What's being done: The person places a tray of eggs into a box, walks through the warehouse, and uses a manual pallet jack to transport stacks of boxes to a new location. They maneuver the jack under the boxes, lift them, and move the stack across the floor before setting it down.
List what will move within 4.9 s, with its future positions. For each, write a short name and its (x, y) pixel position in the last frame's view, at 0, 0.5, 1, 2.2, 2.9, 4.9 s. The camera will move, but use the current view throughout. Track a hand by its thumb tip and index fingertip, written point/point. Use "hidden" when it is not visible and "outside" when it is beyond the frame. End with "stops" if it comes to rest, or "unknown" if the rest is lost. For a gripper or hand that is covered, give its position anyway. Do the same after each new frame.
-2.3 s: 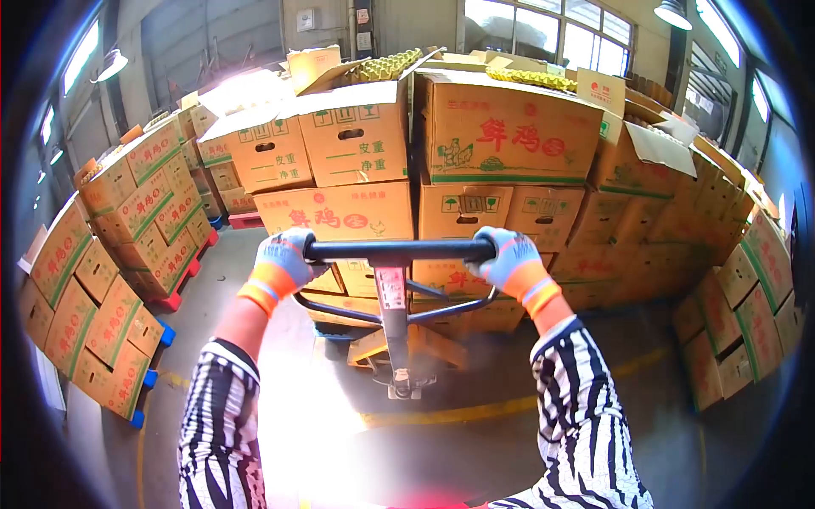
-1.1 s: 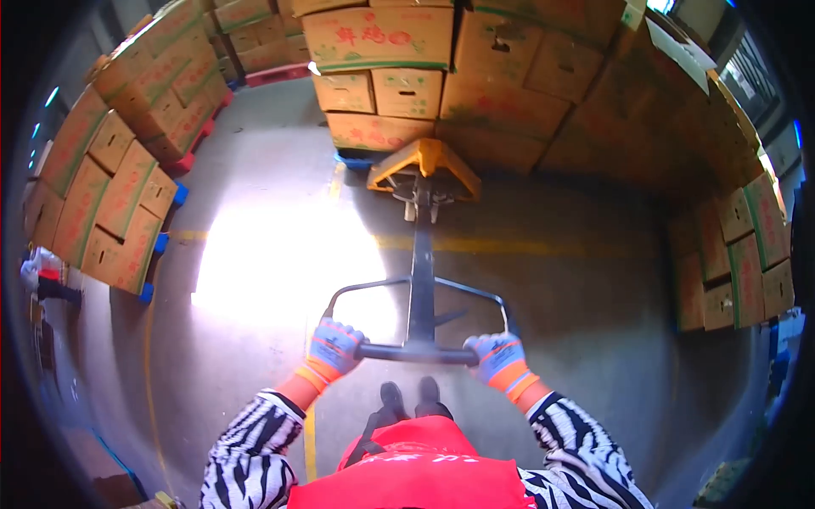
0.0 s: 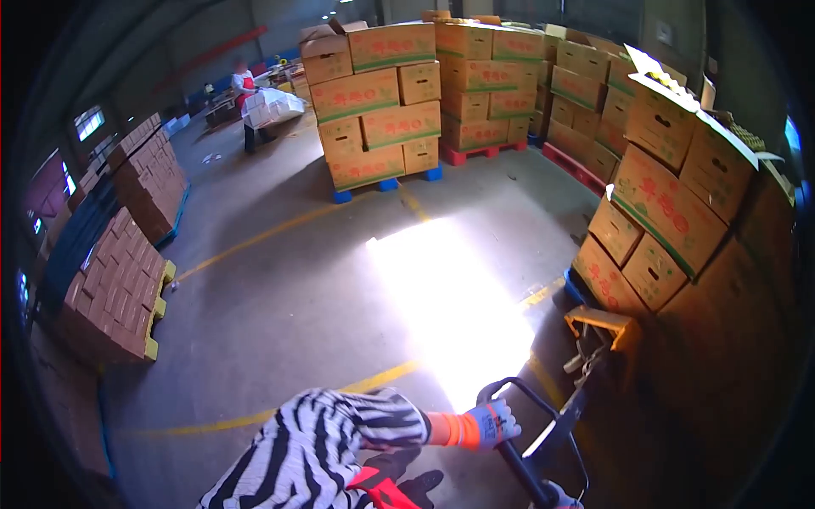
yellow manual pallet jack: (599, 350) (641, 384) (633, 383) (587, 345) hidden hidden
left hand: (502, 439)/(507, 434) (460, 458)/(463, 453) (453, 448)/(454, 444) (479, 448)/(482, 447) unknown
right hand: (534, 502)/(545, 485) outside/(505, 501) outside (509, 505)/(520, 495) unknown

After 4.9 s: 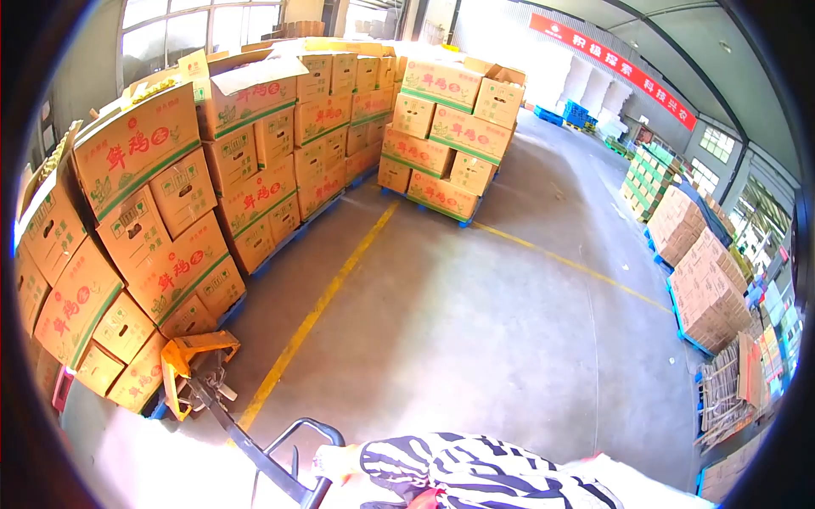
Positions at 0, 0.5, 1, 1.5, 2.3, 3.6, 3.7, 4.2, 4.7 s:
yellow manual pallet jack: hidden hidden (199, 376) (173, 390) (196, 384) (176, 419) (178, 417) (170, 424) (167, 426)

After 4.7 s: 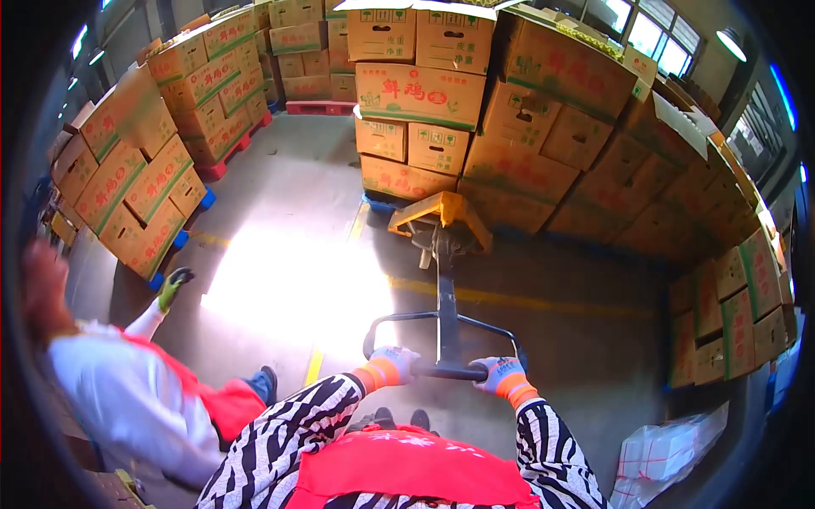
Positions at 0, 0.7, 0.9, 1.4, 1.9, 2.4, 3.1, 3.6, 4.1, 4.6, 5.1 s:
yellow manual pallet jack: (443, 237) (444, 236) (451, 236) (466, 233) (486, 239) (481, 235) (467, 239) (468, 236) (472, 226) (462, 226) (461, 228)
left hand: (415, 374)/(414, 369) (416, 375)/(414, 368) (416, 376)/(415, 368) (407, 397)/(400, 391) (419, 339)/(412, 340) (421, 356)/(415, 355) (405, 399)/(400, 394) (394, 408)/(391, 401) (408, 384)/(402, 378) (400, 408)/(402, 397) (404, 405)/(405, 394)
right hand: (475, 382)/(472, 367) (474, 383)/(472, 370) (475, 385)/(471, 368) (468, 404)/(466, 395) (496, 355)/(490, 337) (489, 370)/(484, 354) (465, 410)/(463, 399) (463, 414)/(461, 404) (478, 387)/(471, 372) (467, 410)/(463, 404) (464, 410)/(457, 398)

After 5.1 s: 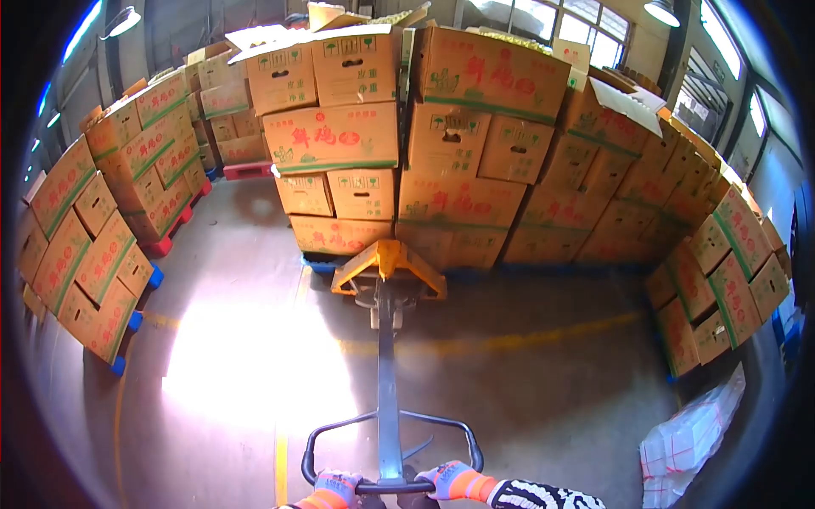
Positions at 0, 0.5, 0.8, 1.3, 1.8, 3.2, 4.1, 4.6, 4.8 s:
yellow manual pallet jack: (386, 285) (396, 307) (395, 310) (372, 351) (367, 366) (393, 399) (411, 442) (392, 440) (392, 445)
blue pallet stacked with egg boxes: (400, 157) (400, 157) (400, 157) (383, 199) (380, 205) (414, 226) (440, 280) (409, 267) (409, 274)
left hand: (359, 491)/(358, 479) (352, 477)/(352, 470) (354, 483)/(352, 478) (359, 468)/(352, 462) (343, 466)/(341, 456) (360, 508)/(353, 499) outside outside outside
right hand: (426, 492)/(416, 478) (434, 477)/(434, 465) (430, 489)/(431, 475) (423, 474)/(428, 457) (410, 474)/(415, 455) outside/(431, 499) outside outside outside

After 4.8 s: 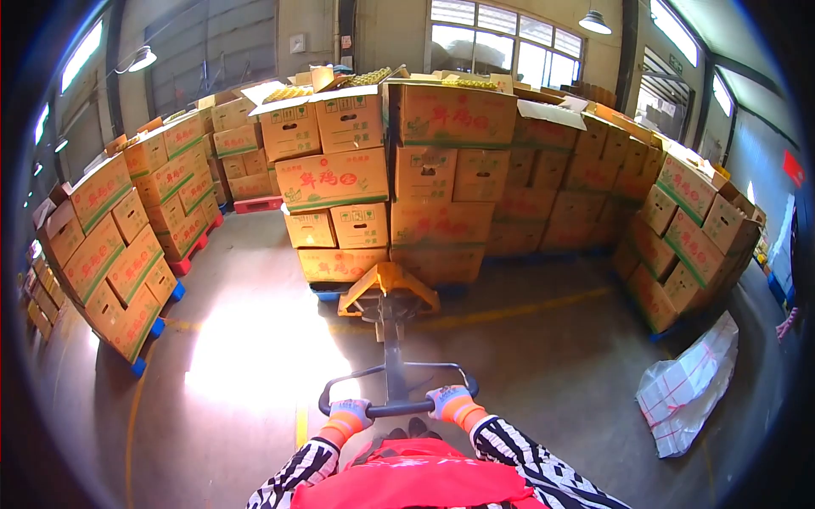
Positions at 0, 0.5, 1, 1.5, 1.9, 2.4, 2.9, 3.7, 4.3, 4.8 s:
yellow manual pallet jack: (388, 305) (401, 325) (405, 332) (418, 345) (426, 358) (423, 384) (406, 416) (439, 491) outside outside
blue pallet stacked with egg boxes: (390, 191) (399, 199) (402, 204) (412, 212) (419, 219) (415, 230) (403, 253) (429, 315) (436, 412) outside
left hand: (373, 418)/(367, 415) (376, 423)/(372, 418) (382, 430)/(378, 424) (391, 448)/(385, 441) (400, 465)/(392, 458) (401, 488)/(394, 480) outside unknown
right hand: (430, 413)/(432, 404) (433, 419)/(432, 404) (439, 423)/(440, 410) (447, 437)/(448, 424) (458, 452)/(458, 439) (462, 476)/(461, 461) outside/(458, 496) outside outside unknown

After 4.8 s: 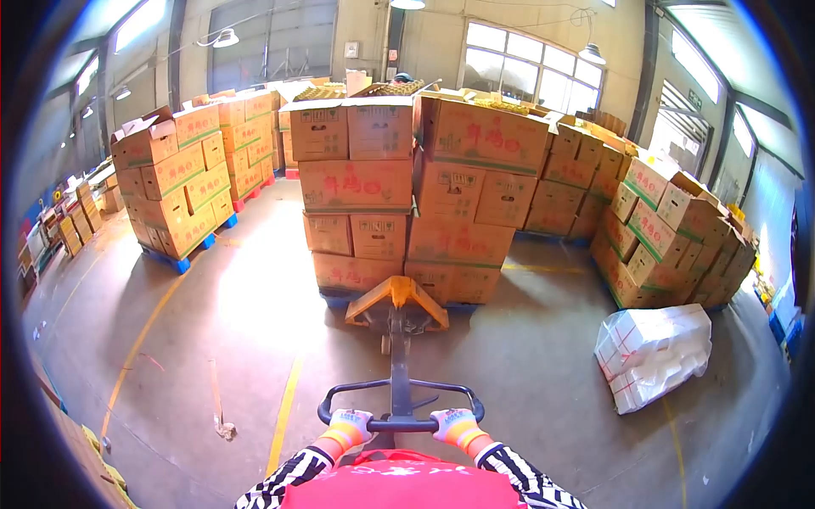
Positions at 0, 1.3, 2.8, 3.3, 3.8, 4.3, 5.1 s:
yellow manual pallet jack: (399, 317) (324, 451) (399, 309) (404, 260) (416, 226) (390, 222) (412, 259)
blue pallet stacked with egg boxes: (414, 201) (314, 337) (412, 231) (414, 201) (419, 196) (400, 185) (423, 162)
left hand: (373, 433)/(368, 427) outside (338, 213)/(335, 203) (337, 221)/(337, 205) (333, 226)/(338, 214) (342, 229)/(343, 214) (349, 244)/(343, 233)
right hand: (435, 431)/(436, 426) outside (450, 220)/(451, 211) (454, 227)/(453, 214) (460, 242)/(453, 221) (478, 260)/(461, 249) (467, 249)/(451, 242)

